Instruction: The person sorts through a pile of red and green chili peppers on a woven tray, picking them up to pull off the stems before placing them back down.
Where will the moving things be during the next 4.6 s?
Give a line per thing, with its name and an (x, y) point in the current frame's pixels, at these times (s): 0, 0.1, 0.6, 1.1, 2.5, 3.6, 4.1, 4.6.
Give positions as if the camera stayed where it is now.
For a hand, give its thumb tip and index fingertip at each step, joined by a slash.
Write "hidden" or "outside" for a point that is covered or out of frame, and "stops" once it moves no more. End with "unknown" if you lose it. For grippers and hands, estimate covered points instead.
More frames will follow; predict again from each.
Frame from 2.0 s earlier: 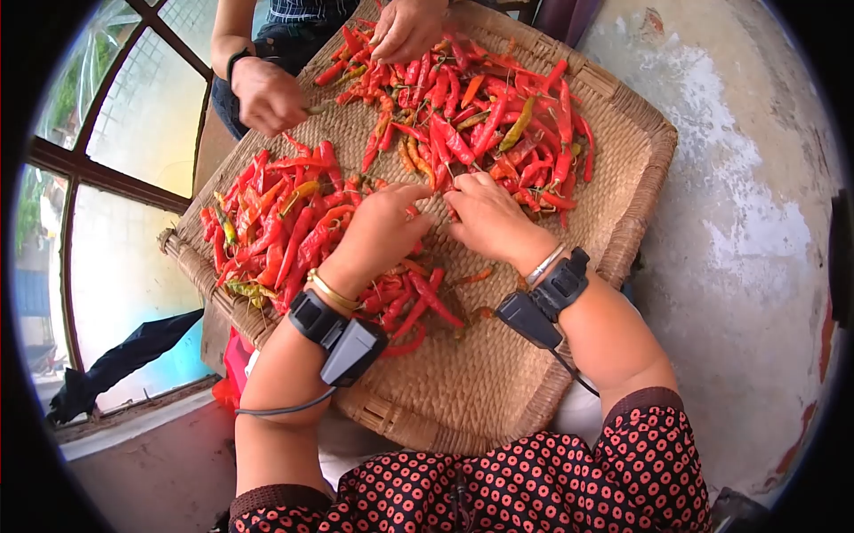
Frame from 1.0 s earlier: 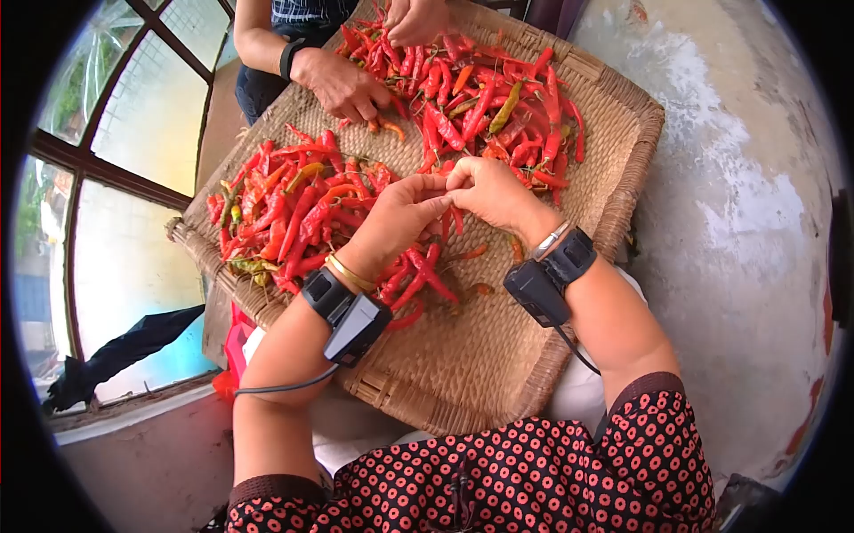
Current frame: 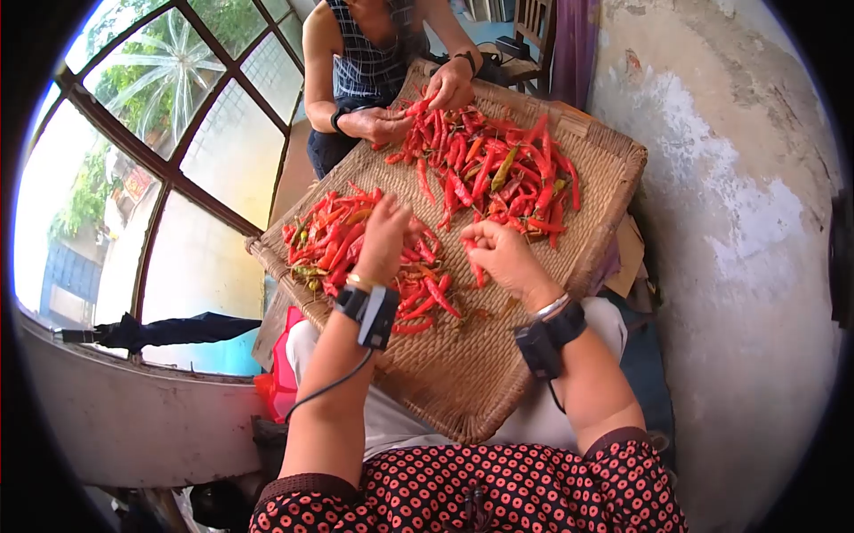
short red chili pepper: hidden hidden hidden hidden (469, 236) (441, 260) hidden hidden
left hand: (403, 202)/(403, 195) (433, 226)/(443, 226) (470, 268)/(477, 265) (394, 199)/(396, 193) (448, 285)/(451, 281) (440, 272)/(445, 269) (432, 163)/(435, 163) (486, 177)/(475, 168)
right hand: (469, 252)/(462, 237) (472, 256)/(461, 244) (478, 256)/(469, 250) (471, 258)/(472, 249) (485, 243)/(486, 236) (443, 235)/(428, 214) (532, 179)/(522, 177) (538, 176)/(529, 173)

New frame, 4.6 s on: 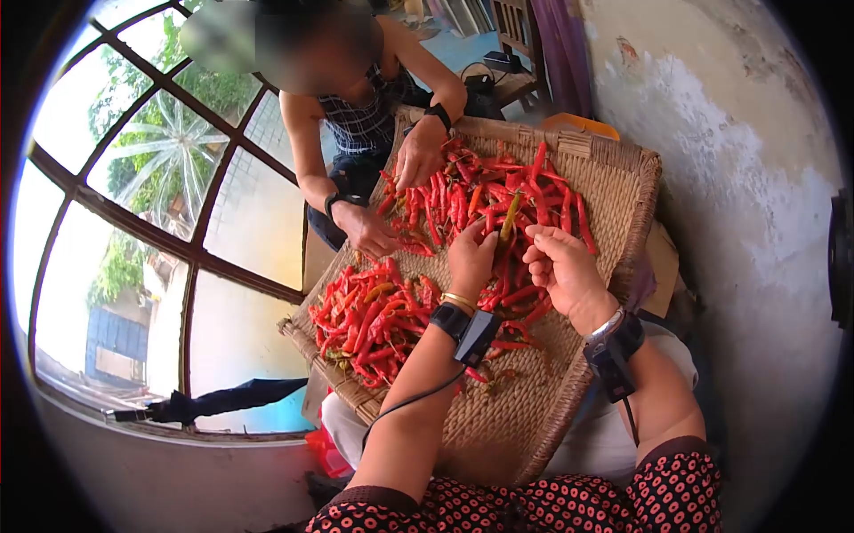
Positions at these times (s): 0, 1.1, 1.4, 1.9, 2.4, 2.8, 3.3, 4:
curved red chili pepper: hidden hidden hidden hidden (456, 276) (441, 262) hidden hidden
left hand: (491, 232)/(478, 223) (425, 253)/(421, 243) (465, 275)/(459, 254) (403, 254)/(404, 243) (462, 283)/(450, 272) (427, 271)/(433, 278) (419, 262)/(419, 254) (456, 270)/(459, 263)
right hand: (538, 234)/(529, 230) (520, 243)/(513, 241) (512, 250)/(505, 250) unknown

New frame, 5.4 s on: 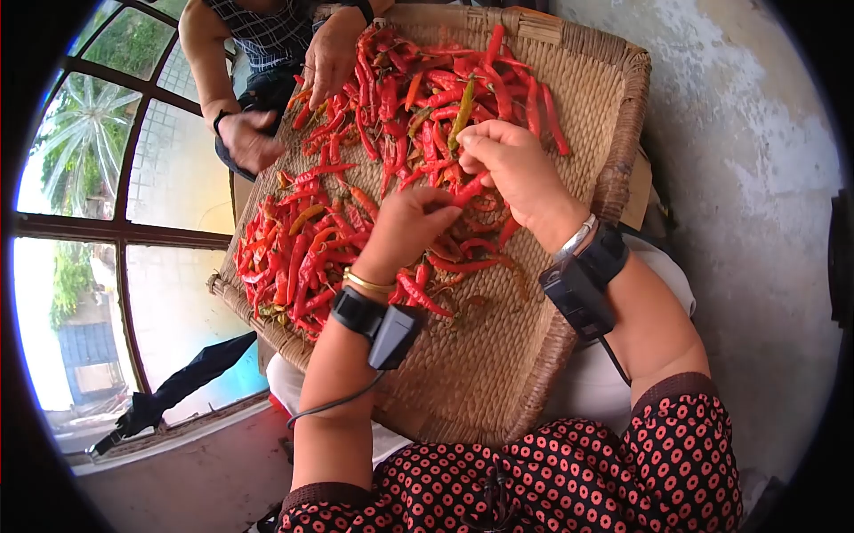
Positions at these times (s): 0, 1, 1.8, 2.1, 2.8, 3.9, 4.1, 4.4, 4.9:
left hand: (455, 210)/(454, 203) (442, 219)/(430, 216) (365, 183)/(373, 191) (340, 167)/(349, 157) (374, 197)/(374, 194) (447, 329)/(446, 322) (452, 304)/(456, 285) (415, 258)/(411, 232) (416, 269)/(409, 259)
right hand: (468, 136)/(459, 141) (468, 136)/(460, 140) (444, 194)/(447, 201) (441, 184)/(436, 188) (440, 169)/(433, 169) (464, 266)/(480, 257) (479, 284)/(486, 270) (452, 229)/(451, 209) (497, 221)/(499, 205)

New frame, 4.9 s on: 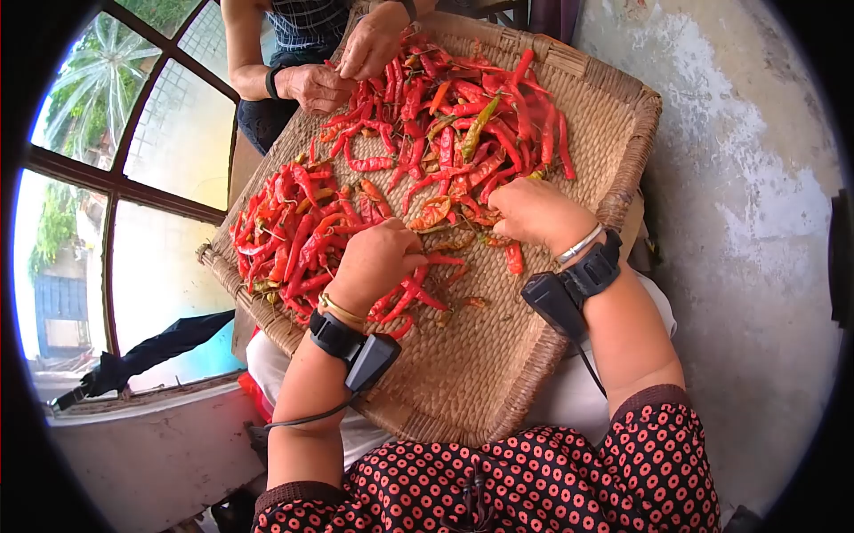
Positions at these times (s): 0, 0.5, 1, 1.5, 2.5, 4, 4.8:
left hand: (419, 263)/(413, 253) (424, 233)/(422, 236) (477, 250)/(484, 233) (465, 260)/(462, 253) (463, 232)/(464, 241) (426, 204)/(433, 209) (409, 215)/(424, 221)
right hand: (503, 229)/(506, 214) (504, 241)/(505, 223) (515, 213)/(513, 207) (513, 221)/(509, 217) (459, 195)/(470, 204) (428, 198)/(425, 193) (453, 237)/(444, 235)

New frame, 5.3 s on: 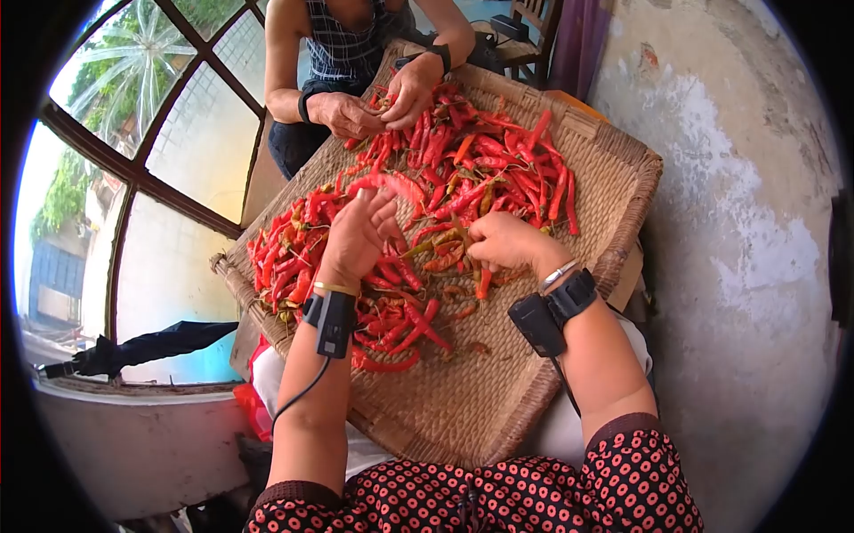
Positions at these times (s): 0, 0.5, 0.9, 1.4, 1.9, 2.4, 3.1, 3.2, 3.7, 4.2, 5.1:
tapered red chili pepper: hidden hidden hidden hidden hidden (434, 206) (404, 198) (404, 198) (404, 198) hidden hidden
orange chili pepper: (484, 280) (484, 280) (484, 280) (484, 280) (484, 280) (484, 280) (484, 327) (472, 329) (407, 337) hidden hidden
left hand: (362, 187)/(378, 190) (445, 252)/(446, 263) (430, 235)/(424, 220) (425, 236)/(423, 234) (376, 194)/(377, 191) (415, 234)/(413, 221) (414, 322)/(414, 304) (417, 331)/(414, 317) (423, 300)/(426, 301) (414, 320)/(413, 309) (430, 318)/(429, 285)
right hand: (473, 255)/(478, 259) (466, 202)/(464, 212) (483, 182)/(478, 188) (480, 221)/(480, 214) (495, 231)/(495, 233) (475, 214)/(480, 208) (478, 305)/(494, 303) (472, 297)/(488, 300) (423, 303)/(415, 294) (434, 290)/(429, 277) (456, 298)/(457, 281)

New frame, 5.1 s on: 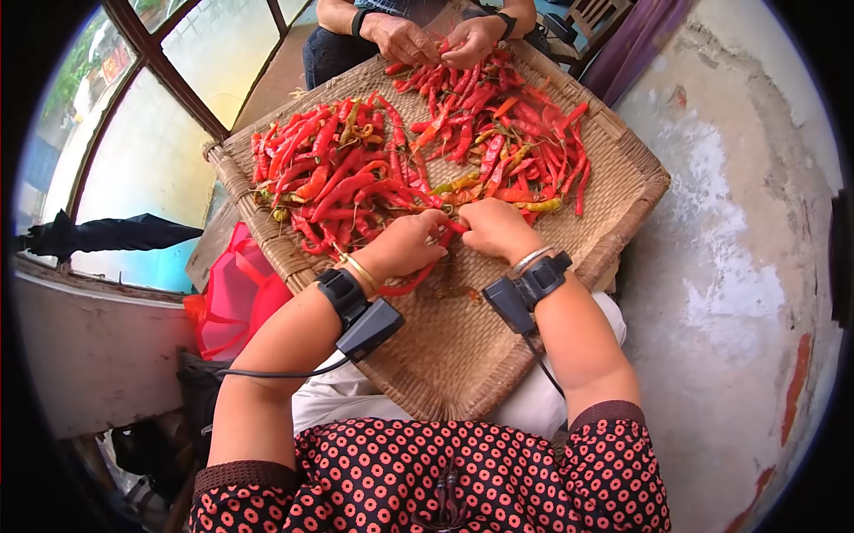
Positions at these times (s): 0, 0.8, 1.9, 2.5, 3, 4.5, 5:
long curved red chili pepper: (454, 227) (460, 210) hidden hidden hidden hidden hidden
pointed red chili pepper: hidden hidden (459, 191) (482, 189) (470, 139) hidden hidden
bright red chili pepper: hidden hidden hidden hidden hidden (446, 203) (453, 175)
left hand: (440, 248)/(446, 216) (437, 194)/(439, 213) (453, 214)/(450, 215) (472, 225)/(476, 234) (453, 164)/(459, 177) (417, 207)/(426, 196) (446, 175)/(449, 184)
right hand: (467, 237)/(470, 222) (481, 190)/(478, 187) (468, 188)/(475, 189) (495, 160)/(492, 171) (509, 150)/(499, 148) (482, 167)/(473, 168) (468, 178)/(465, 170)

